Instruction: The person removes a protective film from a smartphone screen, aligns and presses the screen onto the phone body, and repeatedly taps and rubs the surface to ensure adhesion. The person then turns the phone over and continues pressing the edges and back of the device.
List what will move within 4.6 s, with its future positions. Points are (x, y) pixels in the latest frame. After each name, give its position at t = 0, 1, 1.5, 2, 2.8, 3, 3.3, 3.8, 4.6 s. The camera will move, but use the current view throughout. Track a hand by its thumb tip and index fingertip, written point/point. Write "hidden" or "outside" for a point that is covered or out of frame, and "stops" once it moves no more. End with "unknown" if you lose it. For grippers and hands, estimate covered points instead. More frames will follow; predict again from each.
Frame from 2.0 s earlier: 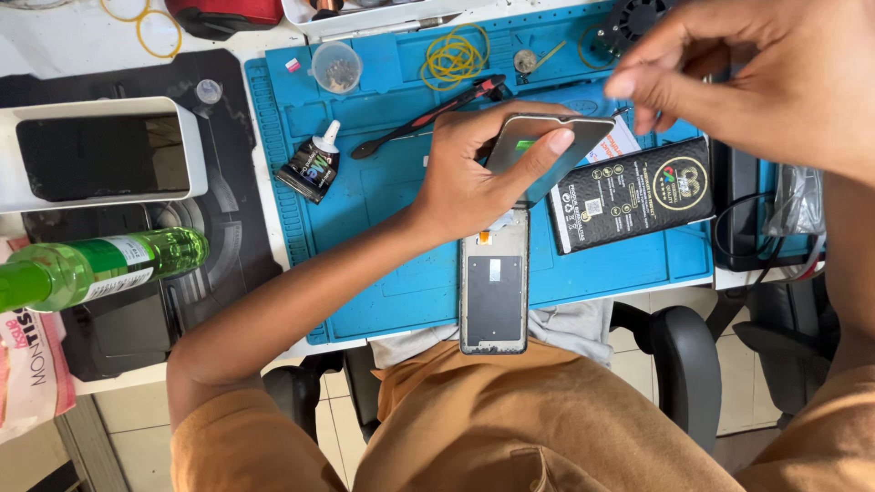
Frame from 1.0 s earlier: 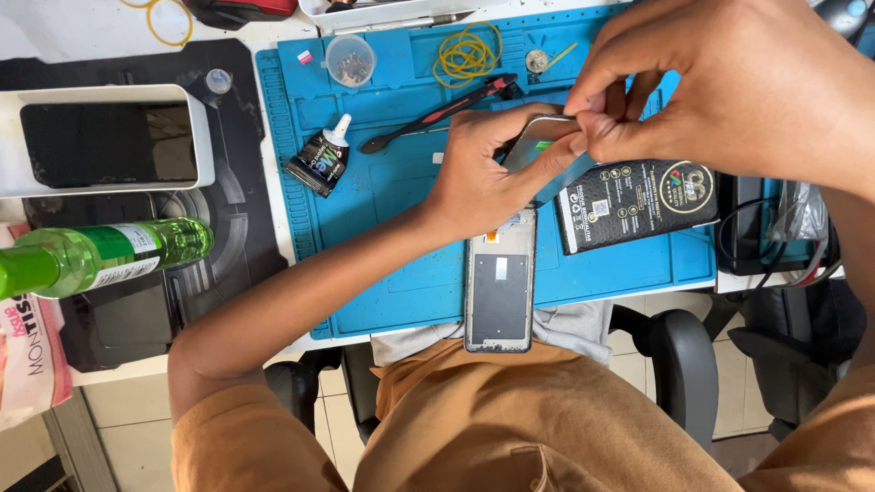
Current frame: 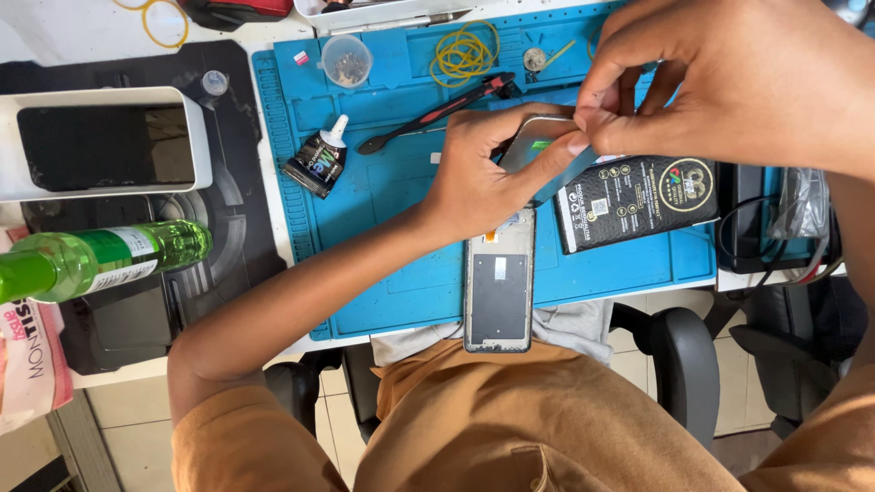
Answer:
phone display panel with green sticker: (551, 154) (550, 159) (551, 161) (558, 161) (503, 171) (496, 157) (548, 149) (539, 166) (547, 179)
left hand: (577, 147)/(577, 125) (581, 151)/(580, 128) (584, 156)/(583, 130) (581, 151)/(585, 121) (521, 137)/(524, 128) (510, 122)/(515, 108) (554, 110)/(576, 86) (528, 140)/(565, 109) (561, 159)/(569, 132)
right hand: (596, 135)/(594, 108) (589, 131)/(584, 107) (592, 149)/(587, 110) (648, 53)/(629, 55) (870, 8)/(871, 31) outside (858, 147)/(862, 155) (687, 202)/(695, 200) (608, 185)/(630, 179)

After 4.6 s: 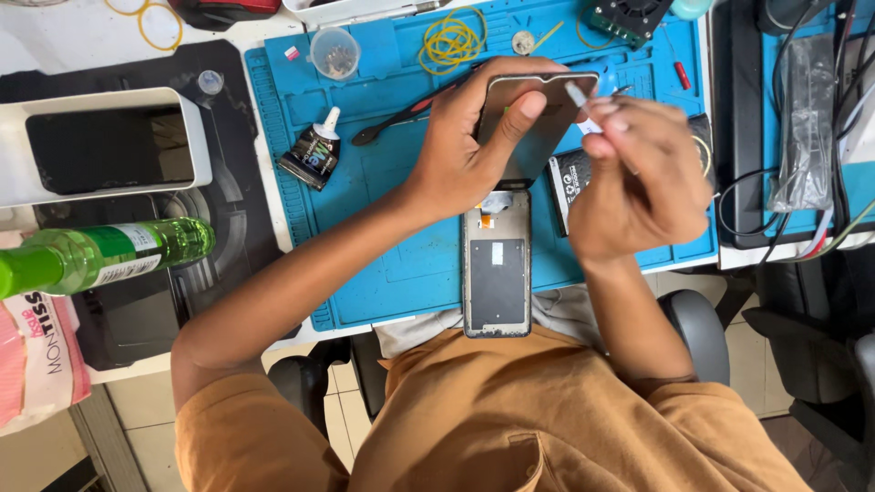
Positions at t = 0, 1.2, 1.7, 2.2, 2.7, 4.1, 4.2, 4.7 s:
thin metal scraper with flat blade: (602, 126) (567, 108) (573, 109) (582, 113) (580, 106) (581, 106) (581, 105) (573, 101)
right hand: (587, 122)/(609, 113) (565, 111)/(582, 107) (580, 112)/(593, 108) (598, 121)/(609, 113) (591, 111)/(601, 105) (597, 113)/(607, 107) (594, 111)/(604, 106) (581, 106)/(598, 100)

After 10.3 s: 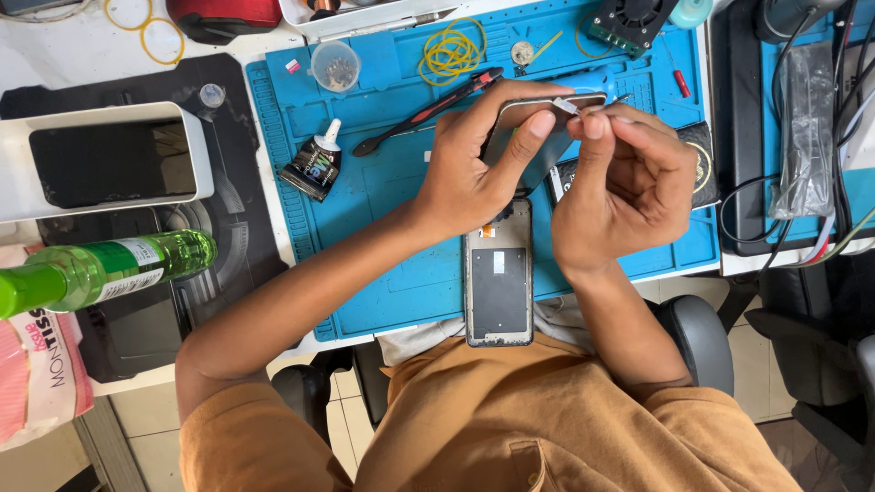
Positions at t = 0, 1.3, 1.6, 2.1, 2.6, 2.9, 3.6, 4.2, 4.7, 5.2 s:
phone display panel with green sticker: (539, 144) (539, 143) (540, 143) (536, 139) (524, 126) (523, 125) (527, 143) (527, 141) (527, 144) (523, 137)
thin metal scraper with flat blade: (584, 116) (586, 114) (585, 113) (602, 118) (636, 126) (635, 128) (640, 126) (629, 118) (631, 121) (654, 96)
left hand: (546, 124)/(558, 98) (546, 122)/(558, 96) (547, 122)/(560, 92) (543, 115)/(551, 98) (525, 88)/(539, 74) (524, 90)/(539, 79) (527, 121)/(512, 84) (531, 118)/(520, 101) (531, 119)/(519, 102) (528, 127)/(523, 70)
right hand: (596, 122)/(621, 121) (599, 118)/(624, 122) (600, 118)/(626, 122) (624, 119)/(648, 124) (658, 118)/(658, 133) (654, 119)/(652, 132) (664, 120)/(657, 128) (634, 129)/(638, 126) (642, 132)/(646, 128) (661, 108)/(668, 104)

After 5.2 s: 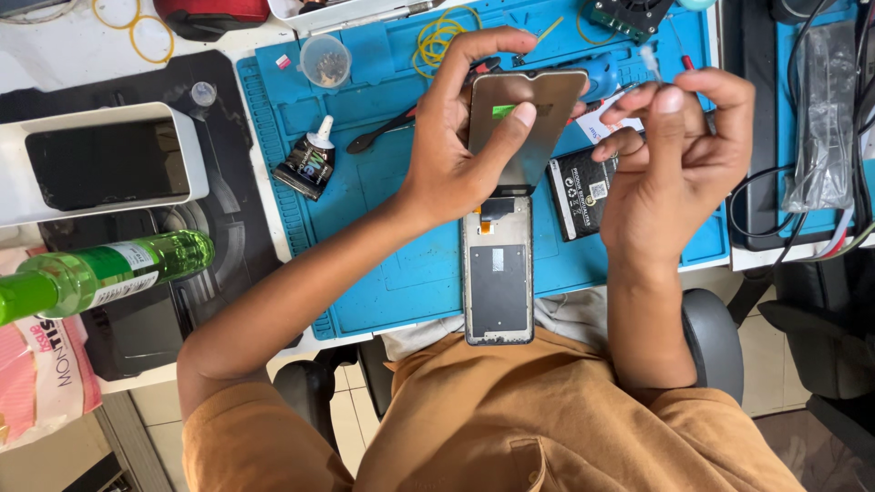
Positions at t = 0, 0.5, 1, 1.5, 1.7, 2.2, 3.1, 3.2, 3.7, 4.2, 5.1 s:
phone display panel with green sticker: (521, 128) (526, 132) (514, 117) (497, 76) (494, 69) (493, 67) (492, 65) (498, 63) (488, 109) (485, 109) (480, 95)
open phone body frame: (498, 269) (498, 269) (498, 269) (493, 233) (495, 228) (487, 214) stops
thin metal scraper with flat blade: (659, 82) (606, 121) (576, 114) (566, 54) (570, 41) (577, 50) (592, 68) (591, 83) (521, 286) (510, 289) (503, 282)
left hand: (526, 117)/(520, 57) (532, 118)/(532, 61) (502, 328)/(465, 267) (508, 320)/(478, 278) (508, 313)/(471, 256) (486, 174)/(429, 93) (471, 109)/(446, 80) (471, 111)/(448, 82) (480, 118)/(464, 100) (473, 117)/(456, 93) (470, 115)/(448, 81)
right hand: (666, 94)/(674, 90) (546, 135)/(569, 91) (538, 114)/(549, 103) (526, 59)/(543, 42) (527, 50)/(535, 29) unknown

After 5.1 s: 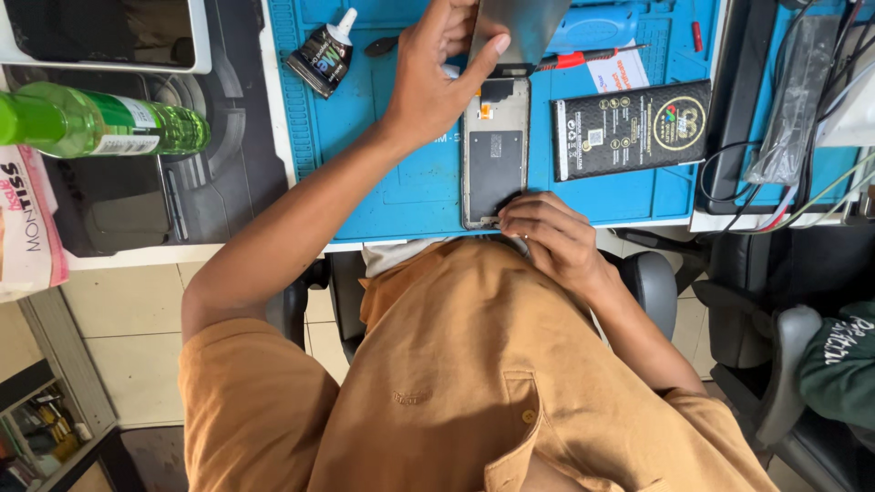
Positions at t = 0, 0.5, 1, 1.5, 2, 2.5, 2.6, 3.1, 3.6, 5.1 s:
phone display panel with green sticker: (518, 21) outside (522, 10) (518, 21) (518, 27) (514, 27) (514, 26) (514, 27) (516, 27) (514, 13)
thin metal scraper with flat blade: (502, 219) (507, 213) (499, 211) (499, 214) (498, 215) (502, 211) (502, 212) (497, 212) (502, 210) (761, 79)
right hand: (516, 222)/(511, 224) (524, 212)/(520, 214) (501, 219)/(504, 215) (508, 214)/(509, 211) (497, 220)/(502, 211) (502, 216)/(508, 209) (502, 215)/(508, 208) (493, 218)/(501, 210) (499, 215)/(506, 208) (723, 79)/(726, 81)

